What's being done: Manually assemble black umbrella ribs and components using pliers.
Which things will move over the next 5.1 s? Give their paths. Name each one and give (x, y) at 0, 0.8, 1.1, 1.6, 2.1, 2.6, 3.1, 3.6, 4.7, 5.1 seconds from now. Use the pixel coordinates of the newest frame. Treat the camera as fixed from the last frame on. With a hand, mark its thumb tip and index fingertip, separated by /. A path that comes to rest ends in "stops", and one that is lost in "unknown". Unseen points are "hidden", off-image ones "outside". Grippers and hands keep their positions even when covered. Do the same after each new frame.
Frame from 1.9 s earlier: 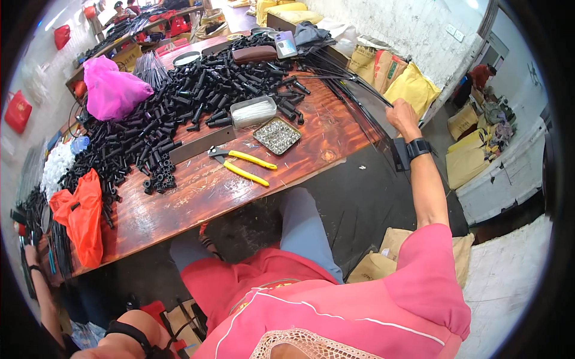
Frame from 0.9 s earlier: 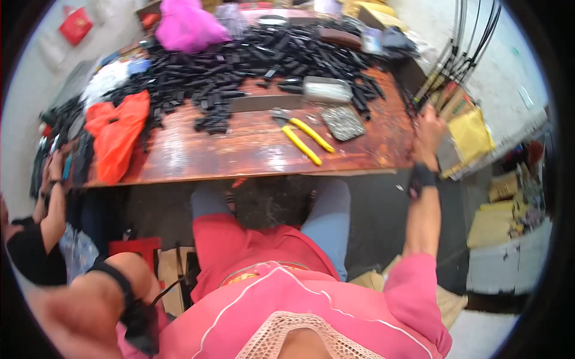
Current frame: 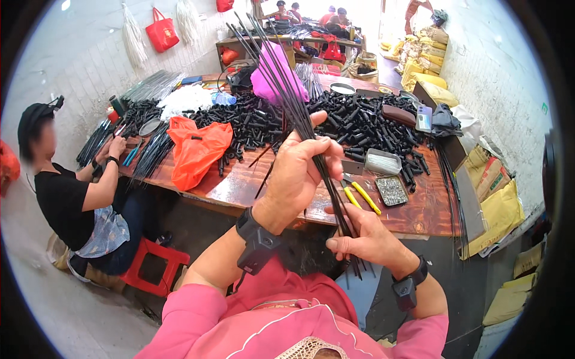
bundle of black umbrella ribs: (304, 130) (311, 119) (323, 121) (332, 128) (336, 127) (338, 128) (340, 125) (342, 126) (312, 171) (296, 213)
left hand: (324, 138)/(326, 119) (328, 127)/(338, 113) (335, 128)/(345, 105) (343, 134)/(360, 126) (348, 128)/(362, 123) (351, 129)/(364, 124) (352, 129)/(364, 123) (354, 132)/(366, 126) (329, 201)/(340, 200) (284, 211)/(289, 203)
right hand: (331, 242)/(329, 219) (332, 203)/(320, 199) (336, 207)/(320, 201) (319, 231)/(313, 234) (341, 198)/(339, 196) (350, 195)/(352, 198) (344, 195)/(345, 196) (348, 197)/(349, 196) (311, 240)/(308, 236) (304, 239)/(304, 225)

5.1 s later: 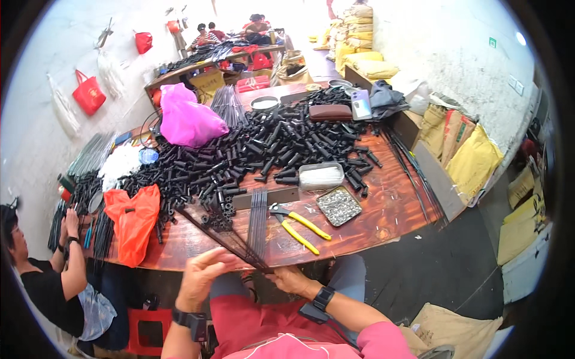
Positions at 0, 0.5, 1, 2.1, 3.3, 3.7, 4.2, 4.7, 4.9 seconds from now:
bundle of black umbrella ribs: (251, 250) (264, 254) (264, 252) (251, 254) hidden (246, 260) stops
left hand: (225, 265)/(230, 253) (241, 245)/(252, 215) (245, 230)/(259, 221) (253, 211)/(266, 205) unknown
right hand: (268, 274)/(262, 261) (276, 279)/(275, 268) (274, 280)/(276, 277) (334, 164)/(334, 164) (296, 223)/(268, 198) (299, 217)/(268, 194) (302, 209)/(271, 193) (300, 213)/(268, 195) (297, 216)/(270, 194)

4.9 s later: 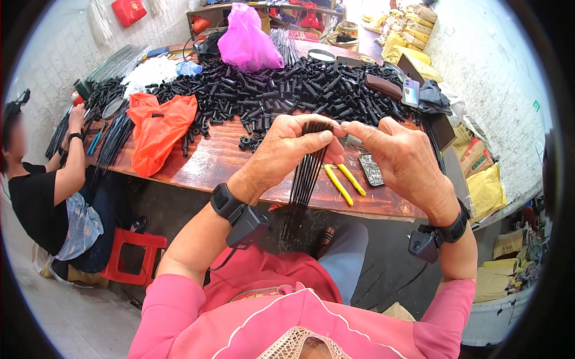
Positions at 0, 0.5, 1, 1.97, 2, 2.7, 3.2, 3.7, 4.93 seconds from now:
bundle of black umbrella ribs: (303, 187) (304, 185) (305, 188) (313, 187) (314, 186) (313, 186) (310, 184) (299, 184) (292, 215)
thin silver wire: (341, 127) (341, 127) (339, 126) (347, 134) (347, 134) (340, 130) (316, 127) (302, 135) (283, 259)
left hand: (331, 134)/(342, 132) (332, 137)/(343, 136) (329, 136)/(341, 132) (340, 145)/(345, 143) (340, 146)/(346, 144) (343, 148)/(343, 147) (339, 140)/(344, 144) (298, 156)/(321, 116) (324, 180)/(316, 145)
right hand: (364, 156)/(352, 126) (375, 145)/(353, 125) (368, 142)/(349, 124) (367, 140)/(355, 129) (367, 141)/(355, 130) (363, 138)/(346, 122) (359, 157)/(356, 140) (286, 197)/(284, 186) (373, 136)/(372, 135)

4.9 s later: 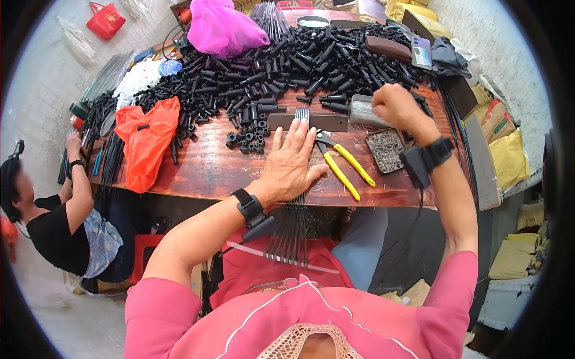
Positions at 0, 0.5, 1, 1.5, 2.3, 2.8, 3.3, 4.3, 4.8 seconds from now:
thin silver wire: (286, 259) (279, 166) (270, 271) (269, 275) (275, 270) (278, 274) (287, 272) (290, 273) (279, 266)
right hand: (378, 109)/(376, 108) (378, 108)/(377, 107) (369, 101)/(366, 103) (332, 116)/(322, 112) (334, 113)/(322, 108) (338, 108)/(321, 104) (335, 113)/(319, 107) (323, 108)/(315, 106) (326, 96)/(321, 88)

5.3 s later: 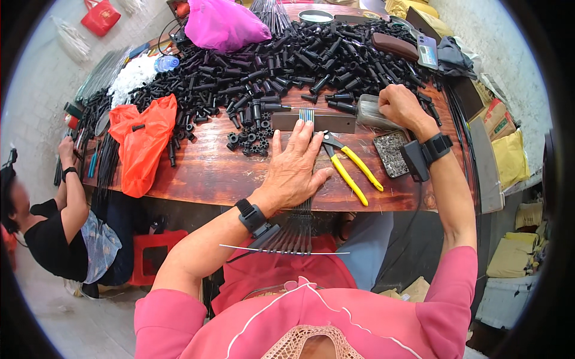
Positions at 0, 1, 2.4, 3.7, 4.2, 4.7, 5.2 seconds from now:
thin silver wire: (284, 252) hidden hidden (238, 290) (236, 291) (260, 257) (280, 226)
thin silver wire: hidden (315, 105) (310, 106) (304, 102) (303, 102) (300, 83) hidden
right hand: (386, 106)/(384, 106) (337, 110)/(326, 101) (340, 105)/(320, 101) (330, 106)/(310, 99) (330, 106)/(309, 98) (318, 98)/(306, 81) (299, 234)/(287, 213)

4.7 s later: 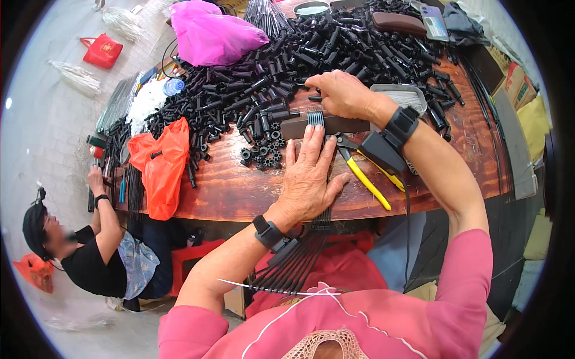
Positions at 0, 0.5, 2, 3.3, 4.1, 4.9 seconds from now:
bundle of black umbrella ribs: (316, 228) (318, 231) (253, 173) (330, 204) (309, 252) (316, 280)
thin silver wire: (282, 270) (302, 237) (340, 197) hidden hidden hidden
thin silver wire: (303, 85) hidden (351, 201) hidden hidden hidden
right hand: (324, 98)/(309, 83) (320, 245)/(305, 225) (300, 234)/(306, 193) (307, 260)/(313, 244) (307, 279)/(292, 262) (305, 266)/(303, 263)

